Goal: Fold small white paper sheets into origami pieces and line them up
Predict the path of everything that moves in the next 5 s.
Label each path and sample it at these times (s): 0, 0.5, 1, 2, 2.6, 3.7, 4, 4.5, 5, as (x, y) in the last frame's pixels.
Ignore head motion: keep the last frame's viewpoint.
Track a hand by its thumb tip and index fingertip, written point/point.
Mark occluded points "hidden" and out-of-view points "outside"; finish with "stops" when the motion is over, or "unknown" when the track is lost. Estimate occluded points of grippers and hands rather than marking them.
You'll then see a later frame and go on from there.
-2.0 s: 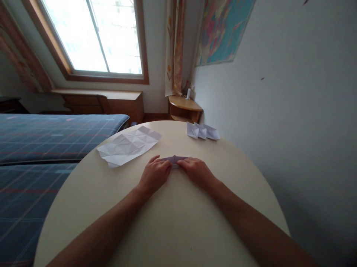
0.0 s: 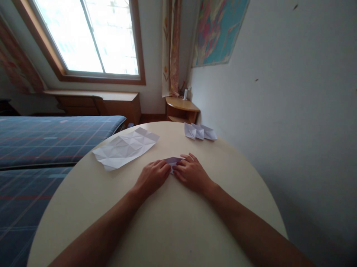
left hand: (168, 169)/(169, 172) (163, 169)/(166, 166) (162, 168)/(167, 165) (169, 168)/(169, 167) (167, 168)/(169, 168) (164, 167)/(168, 165) (163, 166)/(168, 165) (159, 168)/(165, 162) (157, 169)/(165, 163)
right hand: (175, 172)/(173, 170) (174, 173)/(174, 169) (175, 172)/(173, 159) (178, 167)/(175, 166) (177, 168)/(174, 166) (182, 165)/(176, 163) (181, 164)/(175, 162) (185, 164)/(177, 160) (185, 164)/(177, 160)

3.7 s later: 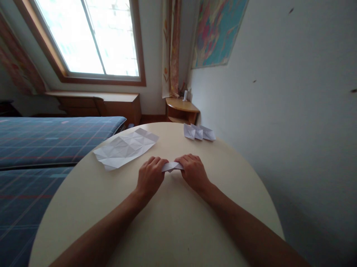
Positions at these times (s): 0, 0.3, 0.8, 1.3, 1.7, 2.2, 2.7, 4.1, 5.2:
left hand: (163, 166)/(167, 165) (162, 166)/(166, 164) (157, 167)/(164, 162) (156, 169)/(164, 163) (157, 169)/(164, 163) (158, 169)/(164, 164) (167, 171)/(168, 166) (163, 171)/(168, 164) (163, 173)/(168, 166)

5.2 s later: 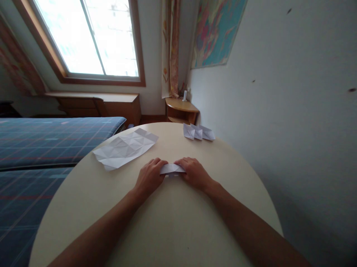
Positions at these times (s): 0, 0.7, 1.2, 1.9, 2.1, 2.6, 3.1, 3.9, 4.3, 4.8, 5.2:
white origami paper boat: (172, 169) (171, 169) (171, 169) (172, 172) (171, 170) (169, 166) (172, 162) (174, 159) (203, 135) (217, 143) (213, 145)
left hand: (162, 172)/(167, 165) (160, 173)/(166, 166) (159, 172)/(167, 166) (165, 171)/(169, 167) (164, 168)/(166, 164) (159, 163)/(161, 156) (164, 169)/(165, 166) (165, 166)/(165, 161) (163, 167)/(162, 157) stops
right hand: (179, 171)/(174, 165) (185, 172)/(173, 165) (184, 172)/(174, 165) (176, 170)/(169, 163) (176, 168)/(172, 157) (179, 174)/(175, 165) (182, 165)/(179, 164) (186, 162)/(183, 162) (210, 145)/(209, 144) (219, 147)/(218, 148) (218, 151)/(216, 152)

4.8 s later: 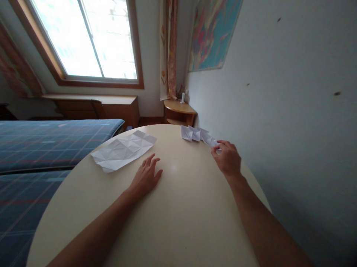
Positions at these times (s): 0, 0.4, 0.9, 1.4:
white origami paper boat: (214, 144) (210, 146) (208, 146) (207, 147)
left hand: (160, 170)/(160, 160) (160, 170)/(160, 161) (159, 170)/(160, 161) (146, 164)/(141, 154)
right hand: (215, 148)/(214, 149) (214, 152)/(213, 153) (211, 153)/(210, 153) (207, 155)/(208, 151)

